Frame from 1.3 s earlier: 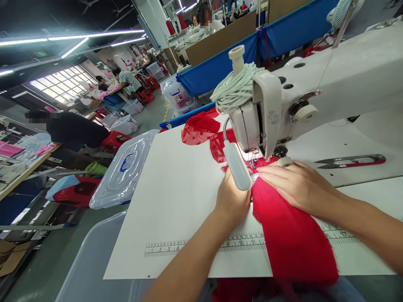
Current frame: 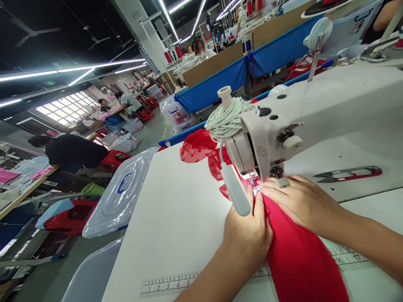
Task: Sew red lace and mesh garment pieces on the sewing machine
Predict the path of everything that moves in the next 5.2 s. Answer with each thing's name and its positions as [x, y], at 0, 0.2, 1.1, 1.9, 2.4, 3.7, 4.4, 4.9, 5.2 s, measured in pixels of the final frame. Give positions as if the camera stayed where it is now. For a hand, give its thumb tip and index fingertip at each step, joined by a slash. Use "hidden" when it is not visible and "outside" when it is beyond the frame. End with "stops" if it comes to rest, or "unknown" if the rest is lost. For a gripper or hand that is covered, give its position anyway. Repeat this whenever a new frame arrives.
red lace and mesh piece: [298, 256] [298, 256] [287, 249] [295, 280] [296, 288] [300, 277] [302, 262] [308, 299] [305, 292]
red lace and mesh piece: [217, 166] [217, 166] [216, 176] [219, 231] [210, 226] [209, 218] [214, 217] [215, 221] [215, 213]
red lace and mesh piece: [198, 146] [198, 146] [198, 146] [185, 179] [189, 176] [193, 173] stops
left hand: [260, 219]/[258, 193] [261, 217]/[259, 193] [234, 211]/[226, 206] [232, 266]/outside [226, 238]/[226, 228] [212, 220]/[216, 216] [222, 209]/[219, 205] [241, 215]/[239, 207] [235, 204]/[233, 208]
right hand: [280, 193]/[261, 194] [280, 194]/[261, 194] [287, 197]/[261, 196] [242, 218]/[247, 221] [277, 227]/[275, 219] [249, 248]/[238, 228] [251, 250]/[241, 253] [246, 206]/[251, 212] [247, 213]/[252, 208]

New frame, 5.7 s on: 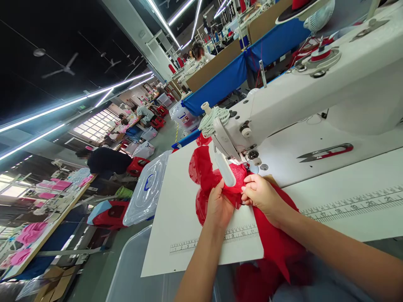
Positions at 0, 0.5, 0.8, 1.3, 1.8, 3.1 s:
red lace and mesh piece: [279, 235] [272, 227] [273, 231] [274, 232] hidden [268, 234]
left hand: [225, 173]/[232, 179] [221, 173]/[232, 175] [218, 175]/[232, 169] [211, 177]/[220, 167] [215, 173]/[221, 175] [215, 180]/[221, 180]
right hand: [240, 189]/[243, 183] [236, 193]/[237, 185] [237, 196]/[233, 186] [237, 200]/[231, 187] unknown

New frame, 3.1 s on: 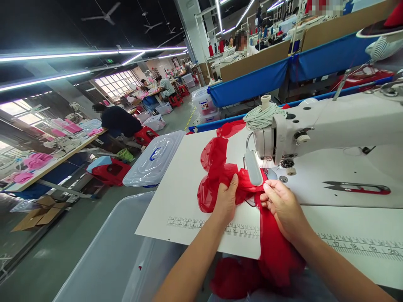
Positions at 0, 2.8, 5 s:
red lace and mesh piece: [224, 186] [237, 154] [237, 154]

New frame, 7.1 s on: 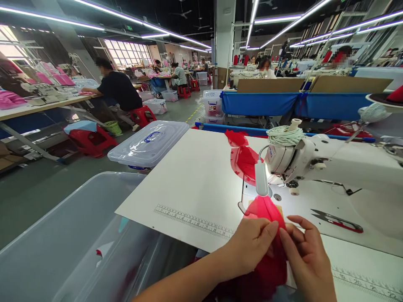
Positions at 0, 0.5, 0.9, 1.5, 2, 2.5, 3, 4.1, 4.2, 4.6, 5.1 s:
red lace and mesh piece: [268, 239] [281, 230] [285, 238] [271, 247] [283, 241] [279, 250] [275, 241] [279, 240] stops
left hand: [276, 220]/[275, 243] [275, 213]/[274, 218] [262, 227]/[267, 216] [276, 215]/[262, 223] [263, 215]/[261, 207] [278, 216]/[258, 223] [247, 199]/[248, 203] [265, 216]/[264, 197] [264, 216]/[264, 197] [265, 217]/[264, 196] [264, 209]/[259, 205]
right hand: [279, 229]/[284, 220] [283, 232]/[273, 226] [297, 228]/[289, 227] [285, 240]/[280, 237] [304, 227]/[299, 221] [272, 213]/[260, 204] [271, 213]/[261, 201] [275, 209]/[266, 207] [275, 209]/[268, 209] [275, 208]/[269, 209] [274, 209]/[266, 206]

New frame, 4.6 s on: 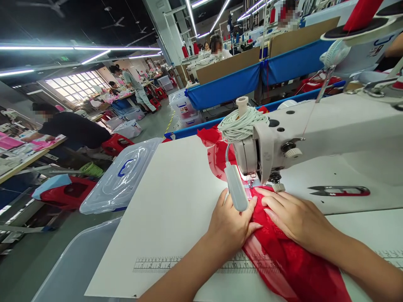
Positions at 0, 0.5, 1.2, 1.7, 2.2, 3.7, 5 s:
red lace and mesh piece: [285, 254] [284, 253] [281, 250] [284, 252] [286, 253] [283, 241] [283, 241]
left hand: [263, 225]/[255, 197] [259, 216]/[253, 210] [265, 230]/[254, 199] [266, 228]/[255, 197] [263, 225]/[255, 196] [271, 248]/[258, 206] [273, 270]/[257, 236]
right hand: [271, 207]/[266, 209] [270, 209]/[262, 207] [271, 209]/[262, 206] [271, 208]/[263, 207] [267, 205]/[266, 208] [291, 211]/[269, 209] [337, 260]/[284, 241]

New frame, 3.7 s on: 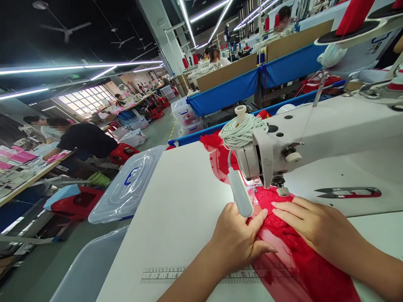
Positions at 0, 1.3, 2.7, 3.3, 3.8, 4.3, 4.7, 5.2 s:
red lace and mesh piece: [293, 247] [292, 248] [288, 207] [288, 204] [290, 203] [288, 227] [285, 230] [285, 233]
left hand: [280, 255]/[265, 211] [284, 279]/[265, 243] [262, 219]/[259, 213] [275, 218]/[261, 211] [271, 219]/[260, 214] [254, 218]/[260, 223] [272, 238]/[266, 218] [286, 263]/[265, 213]
right hand: [298, 216]/[276, 214] [352, 268]/[294, 248] [289, 202]/[293, 207] [294, 199]/[293, 200] [295, 199]/[296, 202] [292, 224]/[281, 228] [288, 216]/[278, 225] [286, 217]/[279, 221]

